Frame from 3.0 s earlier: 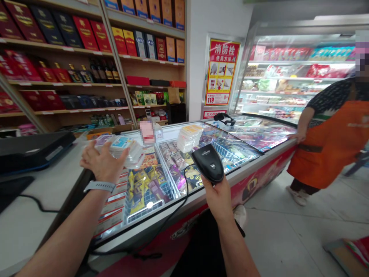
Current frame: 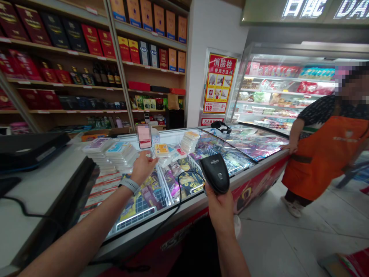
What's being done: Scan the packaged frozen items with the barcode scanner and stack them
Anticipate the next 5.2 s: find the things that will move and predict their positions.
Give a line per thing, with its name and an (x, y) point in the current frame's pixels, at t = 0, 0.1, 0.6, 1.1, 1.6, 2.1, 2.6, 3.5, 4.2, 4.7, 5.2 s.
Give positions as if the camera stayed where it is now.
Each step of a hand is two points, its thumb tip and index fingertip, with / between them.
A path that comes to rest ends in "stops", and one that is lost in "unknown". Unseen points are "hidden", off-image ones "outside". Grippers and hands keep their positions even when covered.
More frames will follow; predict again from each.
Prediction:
black barcode scanner: (216, 174) (215, 174) (209, 173) (174, 175) (168, 182) (166, 180) (165, 180) (170, 179) (182, 174) (187, 176) (187, 175)
yellow-label plastic pack: (161, 149) (161, 149) (148, 152) (146, 157) (144, 157) (141, 157) (142, 157) (107, 144) (116, 144) stops
blue-label plastic pack: (171, 150) (171, 150) (171, 150) (171, 150) (171, 150) (171, 150) (171, 150) (171, 150) (171, 150) (166, 151) (160, 152)
left hand: (158, 159)/(154, 153) (158, 158)/(158, 159) (148, 159)/(146, 164) (137, 164)/(137, 165) (134, 164)/(135, 165) (131, 164)/(132, 166) (131, 163)/(133, 165) (107, 149)/(107, 144) (144, 152)/(140, 145) unknown
right hand: (206, 183)/(210, 173) (206, 183)/(210, 173) (200, 183)/(206, 172) (179, 188)/(178, 177) (177, 193)/(173, 182) (174, 191)/(171, 181) (174, 190)/(170, 182) (177, 190)/(174, 180) (187, 187)/(186, 175) (190, 188)/(190, 175) (190, 188)/(190, 175)

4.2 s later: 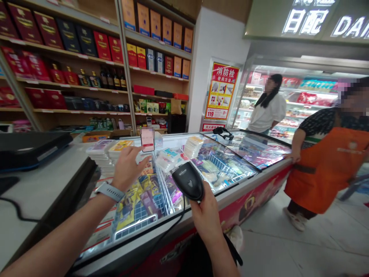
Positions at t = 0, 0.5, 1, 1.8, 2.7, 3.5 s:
black barcode scanner: (189, 181) (194, 183) (194, 182) (175, 185) (165, 189) (167, 188)
blue-label plastic pack: (170, 155) (167, 155) (164, 156) hidden (134, 172) (131, 174)
right hand: (193, 195)/(193, 182) (197, 196)/(198, 183) (197, 196)/(197, 182) (184, 201)/(180, 187) (175, 201)/(170, 189) (177, 201)/(173, 189)

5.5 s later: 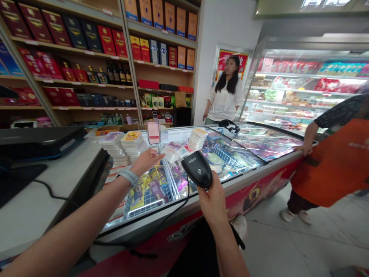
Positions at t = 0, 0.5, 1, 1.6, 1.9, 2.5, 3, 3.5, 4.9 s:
black barcode scanner: (198, 169) (200, 170) (198, 171) (195, 171) (188, 171) (170, 177) (169, 178) (168, 178) (172, 179)
purple-label plastic pack: (173, 148) (173, 148) (171, 147) (167, 150) (152, 151) (145, 154) (145, 156) (145, 156) (136, 170)
right hand: (200, 181)/(202, 170) (203, 183)/(204, 171) (202, 184)/(202, 172) (199, 183)/(199, 173) (193, 183)/(192, 173) (180, 188)/(175, 176) (180, 190)/(174, 177) (180, 189)/(174, 178) (182, 189)/(178, 178)

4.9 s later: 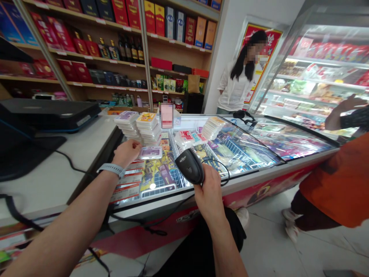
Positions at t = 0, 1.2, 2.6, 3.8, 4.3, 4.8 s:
black barcode scanner: (190, 166) (260, 168) (190, 165) (184, 164) (190, 164) (198, 164)
red-label plastic pack: (186, 135) (187, 135) (162, 139) (162, 140) (149, 145) (150, 148)
left hand: (143, 145)/(141, 146) (187, 139)/(185, 141) (153, 142)/(153, 143) (153, 142)/(152, 142) (142, 138)/(142, 142) unknown
right hand: (200, 179)/(197, 166) (251, 178)/(257, 170) (200, 178)/(197, 164) (196, 178)/(191, 164) (199, 178)/(195, 166) (205, 177)/(204, 164)

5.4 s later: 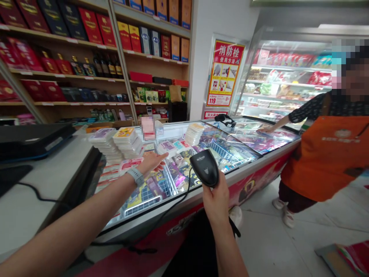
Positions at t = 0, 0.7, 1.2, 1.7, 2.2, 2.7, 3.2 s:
black barcode scanner: (205, 168) (210, 169) (198, 173) (161, 179) (158, 179) stops
purple-label plastic pack: (167, 146) (166, 148) (157, 150) (146, 152) (135, 155) (137, 155) hidden
left hand: (170, 155)/(164, 160) (167, 150)/(167, 151) (150, 155)/(148, 157) unknown
right hand: (206, 180)/(209, 169) (213, 181)/(215, 171) (201, 184)/(203, 172) (175, 191)/(168, 177) (171, 190)/(164, 177) stops

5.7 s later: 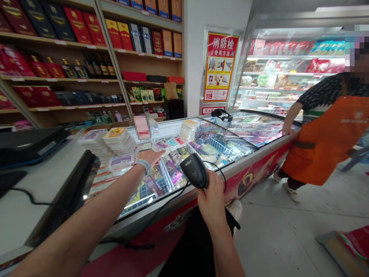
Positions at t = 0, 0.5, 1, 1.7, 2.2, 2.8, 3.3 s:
black barcode scanner: (194, 171) (192, 171) (189, 172) (167, 177) (158, 178) (159, 178) (167, 176)
purple-label plastic pack: (161, 145) (161, 145) (159, 146) (141, 156) (138, 153) (138, 152) (121, 154)
left hand: (163, 148)/(161, 149) (160, 148)/(161, 149) (157, 148)/(157, 150) (126, 159)/(126, 158) (124, 158)/(123, 157) (123, 158)/(122, 157) (106, 154)/(107, 155)
right hand: (203, 184)/(200, 170) (201, 185)/(198, 172) (197, 185)/(194, 172) (178, 189)/(172, 175) (169, 190)/(164, 177) (170, 190)/(166, 178) (177, 189)/(173, 176)

